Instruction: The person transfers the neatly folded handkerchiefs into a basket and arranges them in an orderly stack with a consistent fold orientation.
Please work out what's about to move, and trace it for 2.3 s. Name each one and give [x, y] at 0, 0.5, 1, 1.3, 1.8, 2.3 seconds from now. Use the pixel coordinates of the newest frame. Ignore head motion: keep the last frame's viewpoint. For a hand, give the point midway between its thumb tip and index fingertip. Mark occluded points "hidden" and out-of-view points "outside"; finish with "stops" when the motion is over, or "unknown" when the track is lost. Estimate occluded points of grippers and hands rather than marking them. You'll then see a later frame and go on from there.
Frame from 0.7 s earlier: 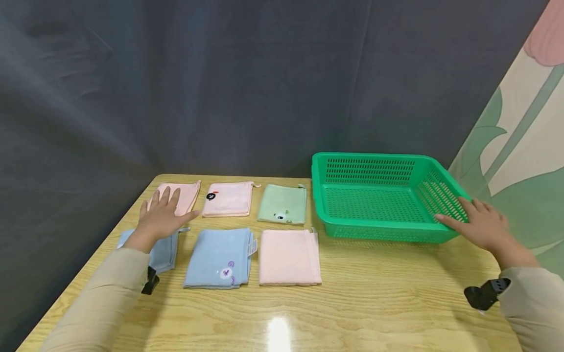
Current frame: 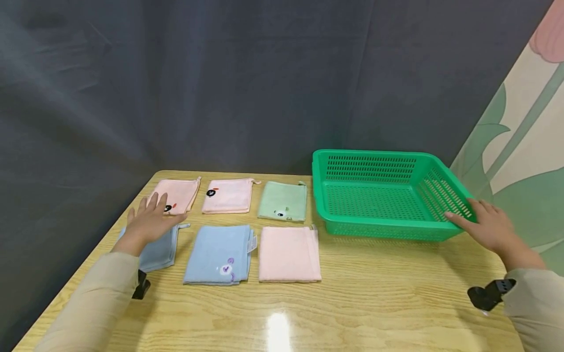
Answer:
left hand: [182, 204] [172, 211] [164, 214] [161, 215] unknown

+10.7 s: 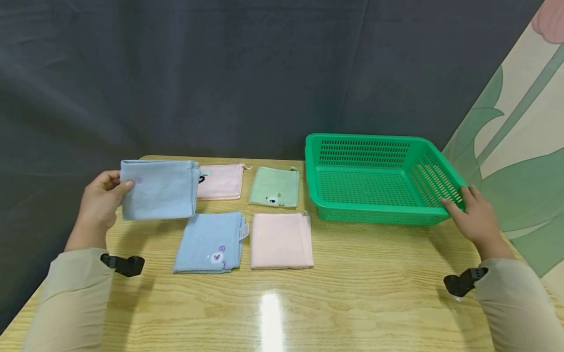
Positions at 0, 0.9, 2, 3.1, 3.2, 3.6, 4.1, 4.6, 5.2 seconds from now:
light blue folded handkerchief with purple bear: [159, 190] [181, 184] [207, 180] [226, 178] [227, 178] [235, 176] [247, 172] [258, 170] [272, 168]
left hand: [136, 180] [157, 175] [187, 168] [204, 166] [206, 166] [213, 165] [224, 160] [235, 157] [249, 156]

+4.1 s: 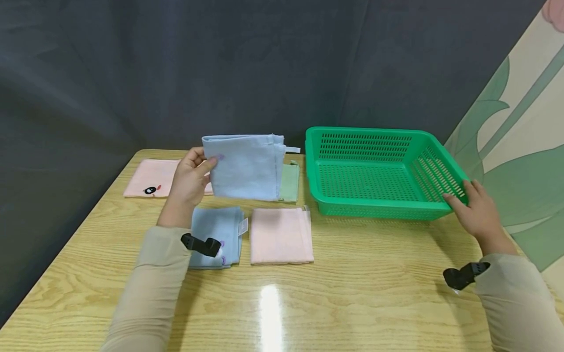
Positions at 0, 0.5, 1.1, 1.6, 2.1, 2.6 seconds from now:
light blue folded handkerchief with purple bear: [246, 167] [257, 165] [272, 163] [282, 159] [290, 155] [301, 150]
left hand: [223, 154] [233, 152] [248, 150] [258, 146] [266, 143] [276, 140]

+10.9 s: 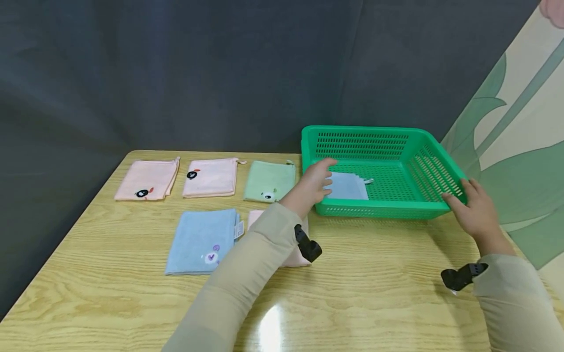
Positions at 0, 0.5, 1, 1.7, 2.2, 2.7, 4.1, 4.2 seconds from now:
left hand: [339, 160] [332, 161] [321, 161] [298, 172] [283, 181] [270, 184] [214, 194] [211, 196]

